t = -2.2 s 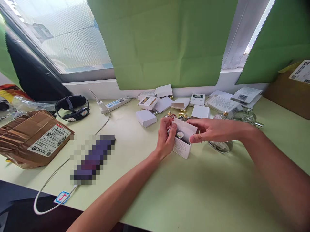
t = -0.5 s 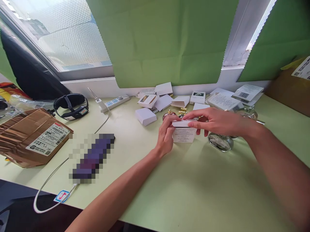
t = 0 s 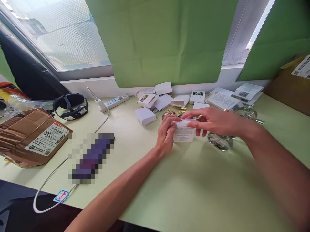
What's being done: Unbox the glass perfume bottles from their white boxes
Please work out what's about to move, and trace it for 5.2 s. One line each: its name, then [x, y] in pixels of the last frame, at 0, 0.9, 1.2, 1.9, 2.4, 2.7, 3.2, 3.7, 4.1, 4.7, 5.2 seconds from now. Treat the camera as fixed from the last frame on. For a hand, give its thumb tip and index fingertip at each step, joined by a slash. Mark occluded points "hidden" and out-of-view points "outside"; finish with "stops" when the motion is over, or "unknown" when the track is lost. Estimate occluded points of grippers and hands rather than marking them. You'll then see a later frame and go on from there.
small white box with printed text: [184, 131] [185, 131] [185, 131] [184, 131] [184, 131] [183, 131] [186, 130] [152, 124] [144, 119] stops
round glass perfume bottle with yellow flowers: hidden hidden hidden [183, 117] [183, 117] [183, 117] [183, 117] [183, 117] [183, 117] [185, 120] [186, 124]
left hand: [175, 124]/[182, 122] [175, 124]/[180, 125] [177, 121]/[181, 120] [178, 123]/[181, 122] [175, 122]/[180, 124] [174, 122]/[179, 123] [185, 127]/[187, 117] [149, 119]/[154, 111] [142, 113]/[142, 107] [184, 130]/[182, 116] [184, 126]/[184, 118]
right hand: [186, 124]/[180, 121] [189, 126]/[180, 121] [188, 125]/[182, 121] [183, 123]/[183, 126] [184, 121]/[184, 124] [188, 124]/[187, 123] [201, 107]/[198, 107] [239, 85]/[233, 86] [241, 85]/[236, 86] [236, 88]/[232, 88] [234, 89]/[231, 89]

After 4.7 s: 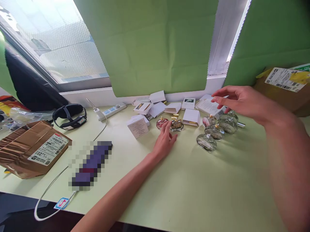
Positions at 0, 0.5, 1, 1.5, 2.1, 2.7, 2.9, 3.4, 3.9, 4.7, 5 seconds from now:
round glass perfume bottle with yellow flowers: [177, 126] [177, 130] [174, 136] [174, 138] [173, 138] [172, 139] [172, 139] [172, 139] [172, 139] [173, 137] [170, 132]
white box with yellow flower picture: [142, 108] [142, 108] [142, 108] [142, 108] [142, 108] [142, 108] [142, 108] [142, 108] [142, 108] [164, 82] [197, 94]
left hand: [176, 135]/[174, 122] [176, 132]/[176, 124] [172, 139]/[173, 131] [172, 142]/[174, 134] [173, 142]/[174, 134] [167, 136]/[170, 133] [159, 129]/[162, 131] [159, 129]/[161, 132] [159, 130]/[161, 132] [174, 142]/[171, 137] [171, 134]/[168, 129]
right hand: [213, 99]/[212, 99] [212, 100]/[211, 99] [201, 108]/[200, 105] [175, 129]/[171, 124] [181, 120]/[180, 118] [190, 124]/[188, 121] [189, 110]/[188, 107] [172, 111]/[172, 107] [161, 110]/[153, 105] [173, 85]/[172, 83] [208, 111]/[211, 109]

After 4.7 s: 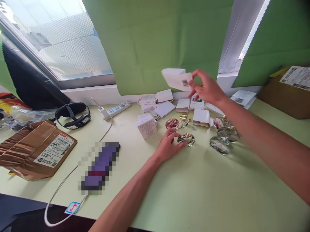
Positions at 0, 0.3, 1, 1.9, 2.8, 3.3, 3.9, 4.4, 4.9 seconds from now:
round glass perfume bottle with yellow flowers: [186, 139] [182, 133] [191, 131] stops
white box with yellow flower picture: [178, 80] [226, 95] [191, 161] [197, 147] [203, 149] [201, 149] stops
left hand: [186, 144]/[182, 138] [182, 136]/[178, 130] [182, 143]/[190, 142] unknown
right hand: [188, 83]/[185, 82] [236, 114]/[239, 111] [217, 184]/[215, 183] [224, 148]/[215, 135] [232, 150]/[220, 132] [229, 150]/[220, 132] [230, 154]/[221, 134] [228, 148]/[216, 135] [230, 146]/[215, 134]

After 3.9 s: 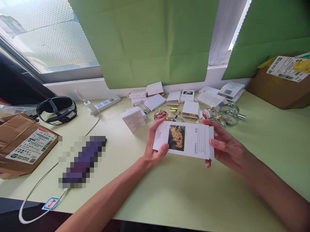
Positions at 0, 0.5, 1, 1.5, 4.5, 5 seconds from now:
round glass perfume bottle with yellow flowers: [170, 119] [170, 119] [170, 119] [170, 119] [170, 119] [166, 125]
white box with yellow flower picture: [183, 139] [183, 141] [184, 140] [184, 141] [194, 162] [214, 154]
left hand: [168, 144]/[162, 120] [169, 150]/[163, 122] [168, 147]/[162, 121] [169, 148]/[163, 122] [174, 165]/[177, 133] [167, 131]/[167, 121]
right hand: [210, 141]/[203, 122] [210, 136]/[199, 124] [211, 134]/[199, 123] [212, 131]/[199, 125] [215, 161]/[192, 152] unknown

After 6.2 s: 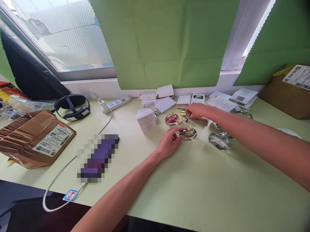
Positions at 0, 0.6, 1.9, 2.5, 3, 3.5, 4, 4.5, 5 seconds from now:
round glass perfume bottle with yellow flowers: [188, 133] [189, 135] [183, 129] stops
white box with yellow flower picture: [290, 133] [290, 133] [287, 143] [306, 73] [289, 67] [273, 77] [208, 151] [209, 171] [209, 171]
plain white cardboard insert: [201, 119] [201, 119] [201, 119] [201, 119] [203, 111] [204, 97] [188, 81] [213, 130] [213, 113]
small gold bottle collar: [187, 116] [189, 103] [185, 146] stops
left hand: [184, 136]/[184, 130] [186, 138]/[186, 131] [176, 130]/[175, 124] [201, 113]/[196, 109] [208, 117]/[199, 104] [203, 102]/[197, 88] [178, 86]/[177, 83] [197, 140]/[217, 116] [199, 129]/[208, 90]
right hand: [190, 118]/[188, 115] [190, 104]/[188, 105] [276, 150]/[304, 135] outside/[290, 72] [290, 76]/[277, 64] [273, 89]/[267, 69] [226, 180]/[198, 131] [234, 120]/[218, 113] [213, 114]/[198, 107]

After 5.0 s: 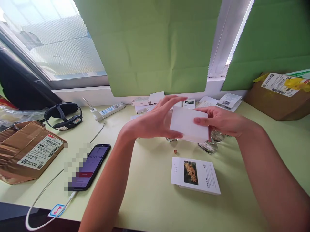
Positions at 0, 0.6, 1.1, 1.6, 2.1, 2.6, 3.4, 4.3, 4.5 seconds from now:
plain white cardboard insert: [189, 124] [193, 135] [186, 127] [189, 122] [188, 121] [190, 117] [192, 125] [194, 128] [194, 129]
left hand: [182, 137]/[189, 101] [180, 137]/[189, 118] [191, 139]/[186, 106] [185, 123]/[180, 104] [177, 122]/[177, 108] [182, 118]/[177, 108] [184, 122]/[182, 112] [192, 120]/[189, 117] [193, 120]/[188, 118]
right hand: [195, 122]/[183, 115] [209, 157]/[184, 142] [190, 149]/[179, 115] [185, 135]/[176, 110] [192, 136]/[183, 125] [194, 131]/[189, 122] unknown

